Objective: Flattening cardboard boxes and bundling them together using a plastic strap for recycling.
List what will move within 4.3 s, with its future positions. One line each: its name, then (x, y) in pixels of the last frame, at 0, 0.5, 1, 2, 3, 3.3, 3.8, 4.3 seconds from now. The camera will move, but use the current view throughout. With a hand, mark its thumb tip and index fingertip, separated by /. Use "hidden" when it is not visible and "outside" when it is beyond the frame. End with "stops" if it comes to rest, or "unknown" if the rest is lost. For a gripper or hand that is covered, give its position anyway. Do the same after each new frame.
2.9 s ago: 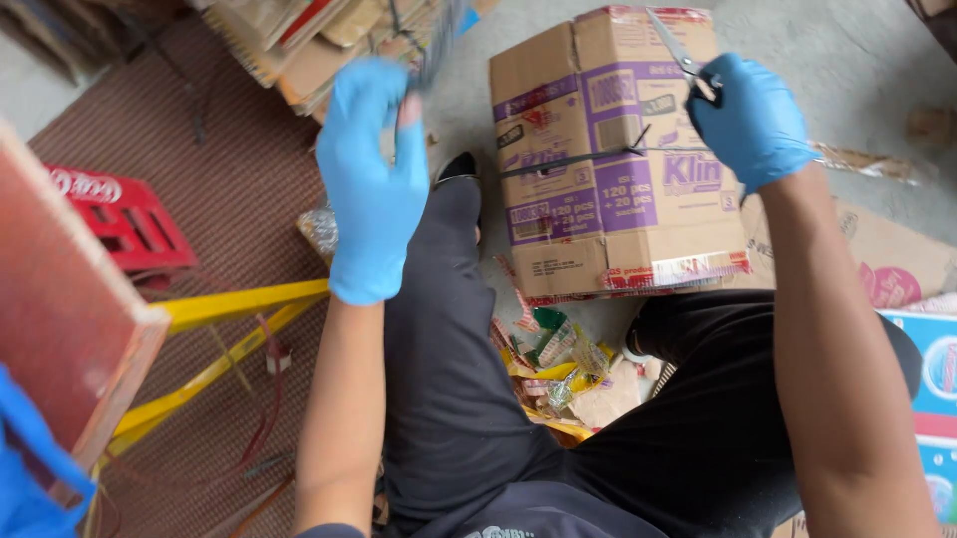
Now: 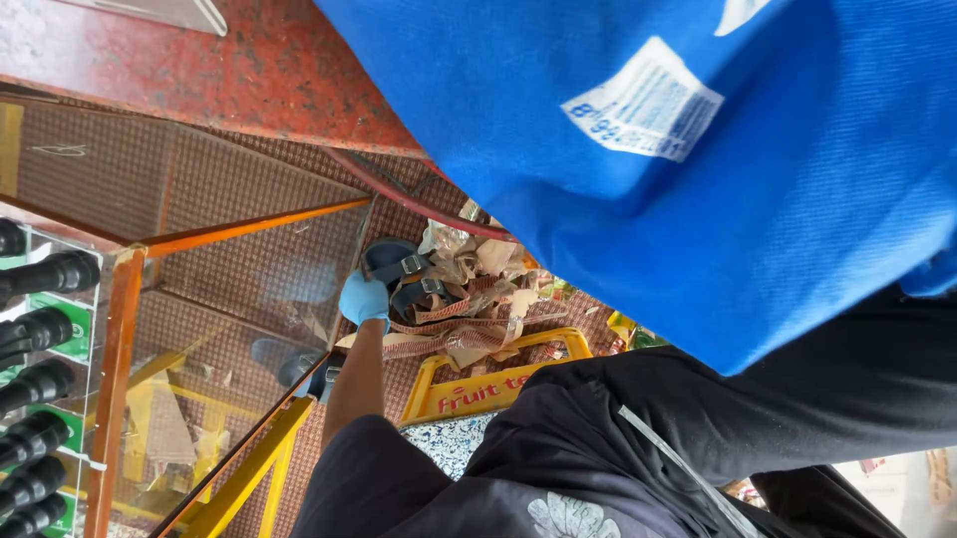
left hand: (370, 278)/(372, 282) (578, 292)/(559, 314) outside outside outside outside outside outside

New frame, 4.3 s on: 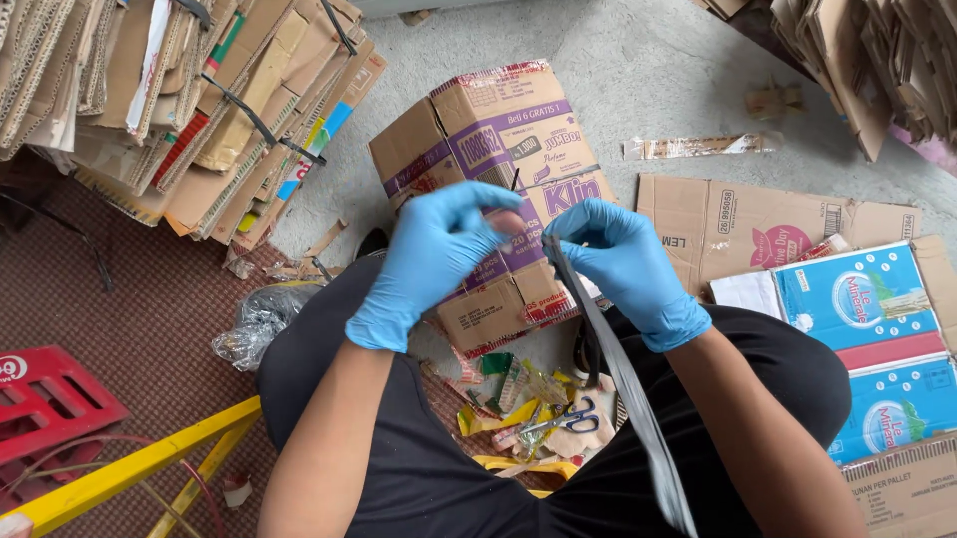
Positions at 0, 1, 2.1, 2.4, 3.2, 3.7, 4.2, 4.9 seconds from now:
black plastic strap: (591, 314) (539, 240) (537, 224) (533, 229) (517, 182) (516, 216) (490, 211) (519, 198)
left hand: (503, 204)/(499, 191) (544, 237)/(530, 238) (526, 229)/(521, 256) (520, 240)/(523, 261) (357, 191)/(337, 222) (333, 189)/(336, 220) (267, 178)/(275, 204) (276, 225)/(289, 188)
right hand: (542, 247)/(548, 236) (537, 253)/(541, 256) (547, 244)/(551, 242) (545, 249)/(546, 247) (714, 153)/(709, 158) (741, 115)/(713, 165) (653, 216)/(666, 181) (789, 156)/(767, 154)

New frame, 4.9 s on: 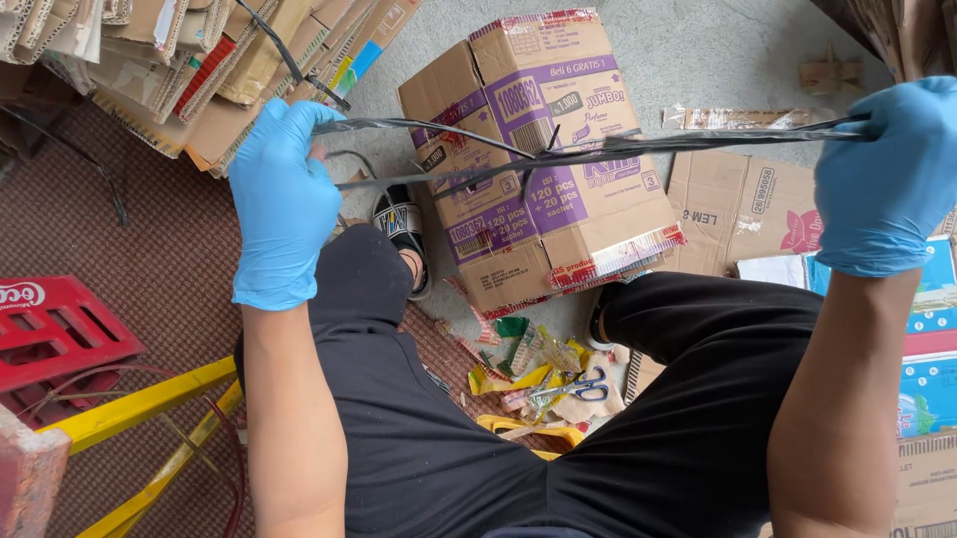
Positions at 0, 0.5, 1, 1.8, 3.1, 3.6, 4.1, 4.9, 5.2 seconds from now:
black plastic strap: (576, 152) (574, 144) (571, 166) (444, 193) (700, 164) (627, 181) (626, 171) (625, 161) (620, 160)
left hand: (317, 162)/(334, 122) (286, 150)/(325, 118) (276, 159)/(328, 124) (381, 166)/(442, 152) (476, 176)/(543, 120) (625, 175)/(638, 157) (622, 166)/(628, 163) (619, 153)/(622, 130) (614, 167)/(614, 148)
right hand: (871, 128)/(846, 124) (854, 116)/(848, 123) (883, 135)/(880, 143) (720, 232)/(709, 168) (690, 100)/(699, 95) (634, 168)/(639, 179) (638, 155)/(644, 144) (626, 163)/(624, 142) (625, 163)/(644, 139)

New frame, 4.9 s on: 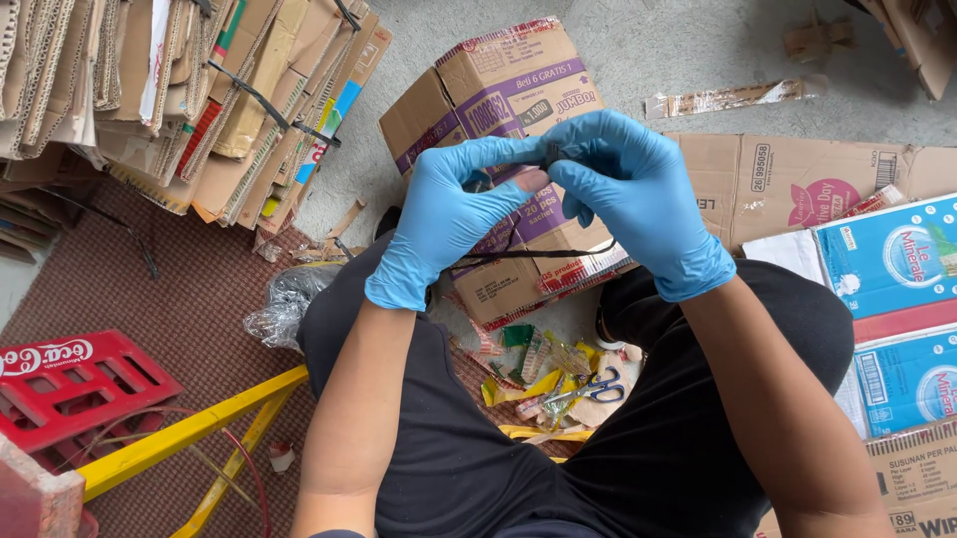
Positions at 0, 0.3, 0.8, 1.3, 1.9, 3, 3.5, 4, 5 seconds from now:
black plastic strap: (547, 164) (542, 164) (535, 156) (523, 154) (520, 153) (512, 179) (515, 170) (502, 166) (532, 255)
left hand: (536, 158)/(538, 135) (535, 171)/(533, 154) (524, 171)/(519, 155) (523, 181)/(517, 148) (512, 168)/(518, 140) (512, 187)/(498, 190) (519, 169)/(510, 162) (465, 143)/(459, 164) (508, 225)/(496, 218)
right hand: (552, 165)/(545, 146) (550, 166)/(561, 141) (541, 146)/(558, 143) (527, 154)/(524, 137) (527, 157)/(532, 141) (530, 179)/(517, 171) (533, 169)/(527, 166) (531, 166)/(524, 161) (524, 197)/(524, 200)

